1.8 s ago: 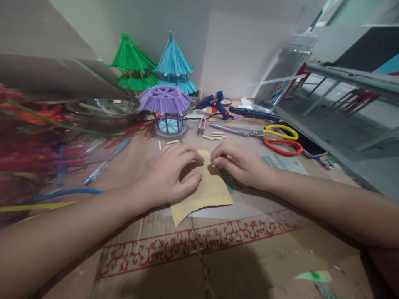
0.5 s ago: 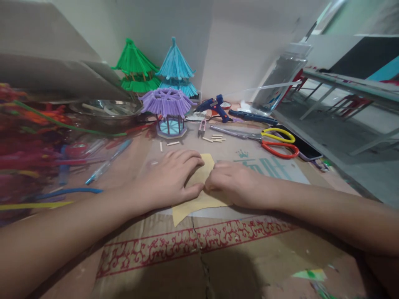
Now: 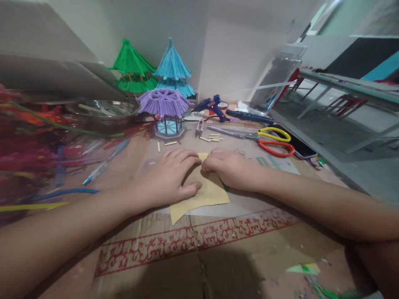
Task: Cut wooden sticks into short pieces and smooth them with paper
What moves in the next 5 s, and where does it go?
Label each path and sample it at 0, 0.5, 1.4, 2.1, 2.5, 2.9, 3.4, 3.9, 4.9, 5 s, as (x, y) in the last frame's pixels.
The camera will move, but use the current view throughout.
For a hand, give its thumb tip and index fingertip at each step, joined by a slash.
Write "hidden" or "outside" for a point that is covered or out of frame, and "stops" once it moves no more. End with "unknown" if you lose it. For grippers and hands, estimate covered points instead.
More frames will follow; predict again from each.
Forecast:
yellow sandpaper sheet: (198, 188) (198, 188) (199, 189) (201, 186) (201, 186) (201, 186) (202, 184) (202, 181) (202, 175) (202, 175)
short wooden stick: hidden (208, 163) (204, 170) (203, 169) (204, 170) (205, 169) (203, 166) (208, 168) hidden hidden
left hand: (199, 183)/(200, 166) (199, 183)/(201, 167) (208, 177)/(202, 176) (203, 172)/(198, 171) (203, 173)/(201, 168) (204, 173)/(204, 165) (203, 170)/(196, 170) (202, 175)/(197, 177) (197, 182)/(199, 165) (196, 181)/(198, 165)
right hand: (208, 176)/(206, 183) (208, 160)/(205, 164) (203, 170)/(205, 167) (201, 176)/(201, 184) (200, 180)/(201, 189) (202, 175)/(202, 190) (203, 168)/(206, 177) (205, 170)/(202, 171) (212, 173)/(211, 182) (211, 169)/(211, 178)

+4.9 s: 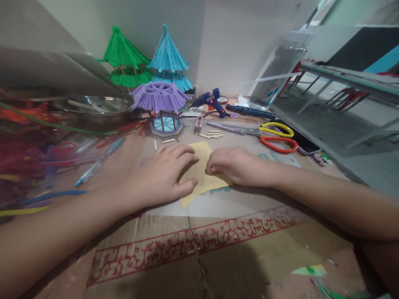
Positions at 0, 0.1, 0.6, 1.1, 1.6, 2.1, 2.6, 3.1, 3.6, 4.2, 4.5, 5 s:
yellow sandpaper sheet: (201, 173) (202, 173) (201, 174) (201, 174) (200, 174) (201, 173) (201, 174) (199, 183) stops
left hand: (196, 180)/(198, 163) (195, 180)/(197, 163) (193, 181)/(196, 164) (192, 180)/(196, 164) (192, 180)/(197, 164) (192, 180)/(197, 163) (191, 181)/(197, 165) (201, 170)/(200, 174) (203, 170)/(198, 170) (203, 169)/(202, 161) (202, 170)/(200, 166) (202, 169)/(196, 171)
right hand: (211, 171)/(211, 180) (211, 166)/(210, 176) (210, 171)/(210, 179) (210, 165)/(208, 173) (208, 171)/(209, 181) (210, 168)/(210, 177) (211, 154)/(210, 161) (212, 161)/(209, 165) (207, 168)/(205, 173) (201, 175)/(207, 181) (200, 176)/(205, 180) (204, 170)/(198, 167)

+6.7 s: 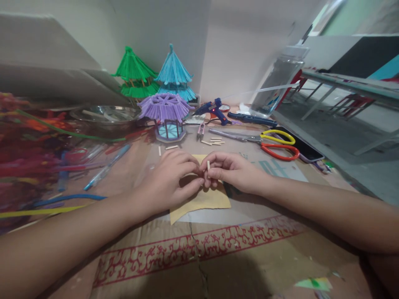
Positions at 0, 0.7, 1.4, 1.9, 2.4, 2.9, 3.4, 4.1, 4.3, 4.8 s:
yellow sandpaper sheet: (199, 189) (200, 188) (200, 187) (200, 187) (200, 186) (200, 181) stops
left hand: (203, 180)/(200, 181) (201, 182)/(199, 179) (200, 184)/(202, 174) (200, 184)/(201, 174) (198, 184)/(200, 174) (197, 183)/(199, 172) (196, 182)/(199, 171) (197, 182)/(199, 171) (202, 179)/(201, 176) (204, 177)/(201, 180)
right hand: (202, 173)/(202, 173) (208, 175)/(207, 173) (208, 173)/(207, 179) (208, 182)/(208, 190) (209, 176)/(209, 184) (209, 179)/(209, 186) (210, 175)/(209, 182) (210, 165)/(208, 171) (207, 170)/(209, 169) (205, 169)/(206, 173)

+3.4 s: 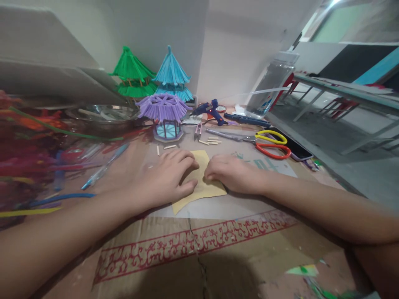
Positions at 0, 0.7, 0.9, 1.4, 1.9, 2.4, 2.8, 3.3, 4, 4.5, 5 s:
short wooden stick: hidden hidden (204, 169) (203, 170) (202, 174) (202, 173) (204, 173) (206, 173) (208, 180) (207, 164) (207, 164)
left hand: (194, 180)/(197, 169) (195, 179)/(197, 170) (201, 177)/(199, 174) (203, 174)/(199, 177) (202, 175)/(199, 172) (201, 174)/(197, 172) (201, 173)/(197, 178) (195, 172)/(200, 173) (194, 180)/(199, 174) stops
right hand: (208, 173)/(207, 180) (208, 164)/(206, 169) (205, 168)/(207, 167) (204, 167)/(204, 171) (200, 178)/(202, 185) (200, 179)/(199, 181) (204, 176)/(199, 170) (204, 168)/(205, 170) (204, 178)/(207, 182) (205, 170)/(207, 175) (206, 172)/(207, 176)

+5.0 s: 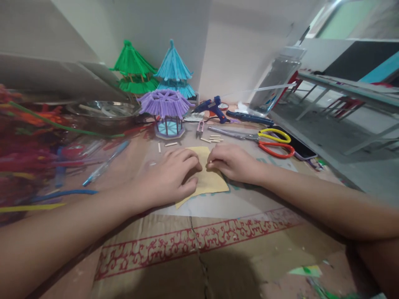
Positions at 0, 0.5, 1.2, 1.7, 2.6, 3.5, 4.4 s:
short wooden stick: (209, 163) (210, 161) (204, 170) (207, 173) (207, 171) hidden hidden
left hand: (195, 179)/(200, 174) (198, 178)/(200, 173) (204, 172)/(198, 172) (204, 174)/(203, 166) (206, 180)/(207, 164) (196, 175)/(199, 171) (196, 179)/(198, 170)
right hand: (208, 171)/(210, 176) (207, 165)/(210, 163) (204, 172)/(206, 174) (201, 181)/(205, 187) (203, 173)/(208, 178) (209, 167)/(207, 174) (206, 175)/(207, 182)

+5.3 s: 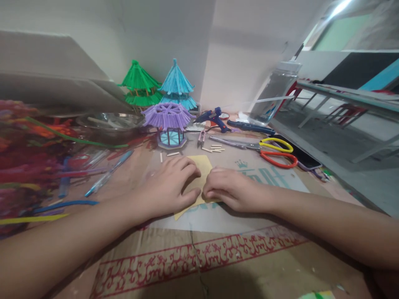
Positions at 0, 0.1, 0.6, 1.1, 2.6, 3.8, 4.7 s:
short wooden stick: hidden hidden hidden (210, 165) (212, 177) (216, 149) (216, 147)
short wooden stick: (161, 157) (161, 157) (161, 157) (161, 157) (161, 157) hidden (195, 167)
left hand: (197, 189)/(197, 180) (197, 189)/(197, 179) (197, 189)/(197, 178) (199, 188)/(198, 178) (199, 187)/(197, 180) (175, 158)/(181, 159) (191, 167)/(193, 168)
right hand: (206, 185)/(207, 193) (207, 182)/(207, 189) (209, 171)/(206, 176) (210, 168)/(200, 164) (209, 179)/(210, 180) (221, 149)/(216, 147) (214, 163)/(207, 158)

